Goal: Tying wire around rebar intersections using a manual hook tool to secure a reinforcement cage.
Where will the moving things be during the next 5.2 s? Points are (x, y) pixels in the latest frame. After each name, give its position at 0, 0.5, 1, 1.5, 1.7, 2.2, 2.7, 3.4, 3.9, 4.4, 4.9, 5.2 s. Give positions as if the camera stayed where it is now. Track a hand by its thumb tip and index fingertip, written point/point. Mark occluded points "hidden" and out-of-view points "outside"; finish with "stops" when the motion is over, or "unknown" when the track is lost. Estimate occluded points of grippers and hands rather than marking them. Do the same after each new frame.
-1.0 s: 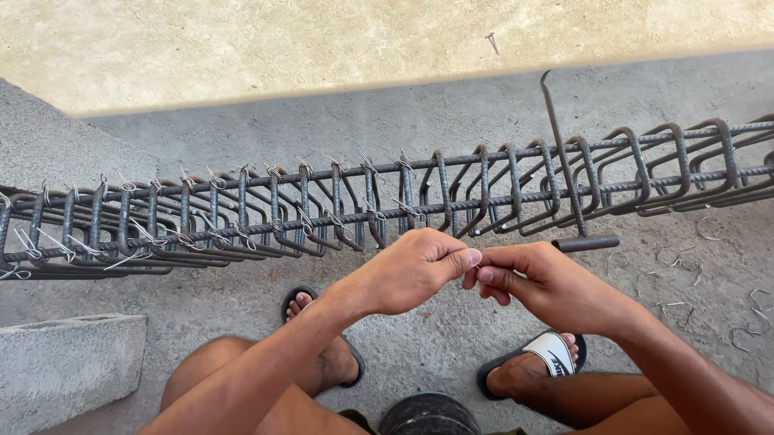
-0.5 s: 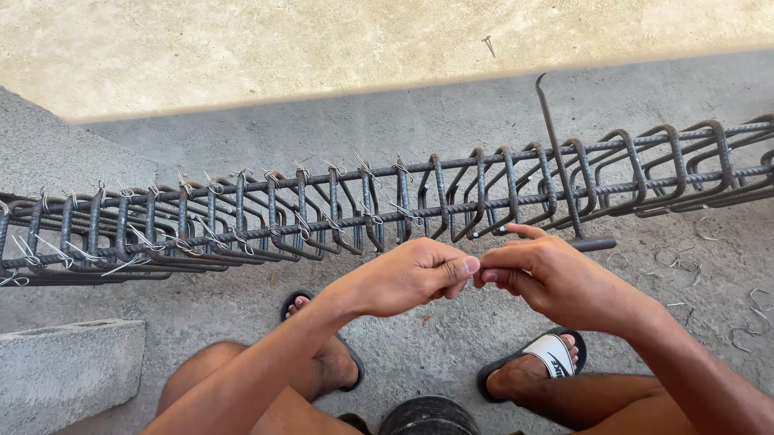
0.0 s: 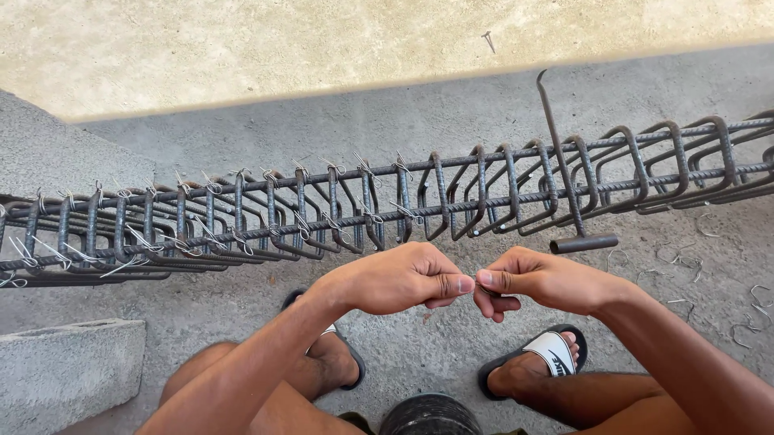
short piece of silver tie wire: (475, 282) (470, 293) (468, 268) (460, 298) (456, 316) (464, 283) (463, 269) (462, 251) (467, 258) (478, 254) (486, 246) (480, 242)
left hand: (468, 283)/(425, 309) (459, 303)/(407, 313) (457, 259)/(413, 289) (449, 289)/(399, 296) (447, 306)/(397, 308) (458, 277)/(418, 301) (469, 271)/(428, 298) (447, 223)/(438, 279) (463, 236)/(429, 279) (471, 233)/(432, 268) (475, 238)/(458, 272) (471, 231)/(439, 269)
right hand: (477, 276)/(490, 321) (478, 284)/(508, 310) (470, 278)/(473, 274) (476, 319)/(480, 329) (485, 337)/(485, 349) (466, 280)/(480, 318) (470, 281)/(491, 307) (488, 263)/(504, 283) (483, 261)/(491, 309) (490, 265)/(508, 302) (494, 252)/(507, 281) (488, 249)/(506, 280)

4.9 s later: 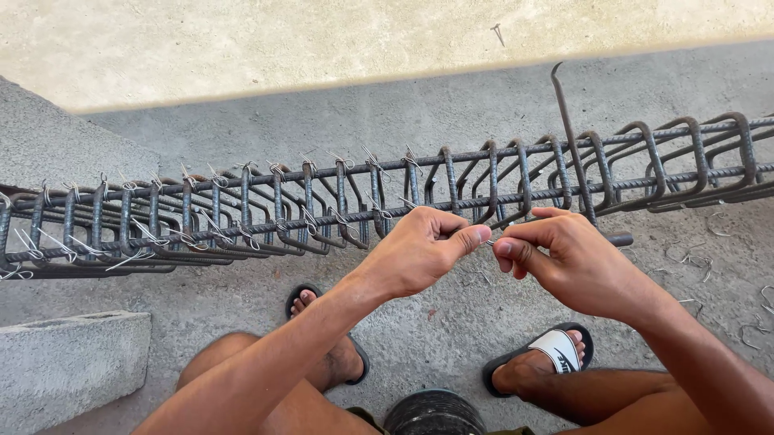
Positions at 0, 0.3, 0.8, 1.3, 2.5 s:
short piece of silver tie wire: (492, 242) (486, 238) (481, 223) (480, 229) hidden
left hand: (481, 234)/(464, 268) (477, 227)/(444, 265) (470, 207)/(447, 238) (478, 220)/(446, 247) (451, 237)/(440, 253)
right hand: (500, 248)/(512, 277) (494, 245)/(511, 276) (495, 219)/(505, 270) (482, 231)/(502, 272) (472, 238)/(488, 267)

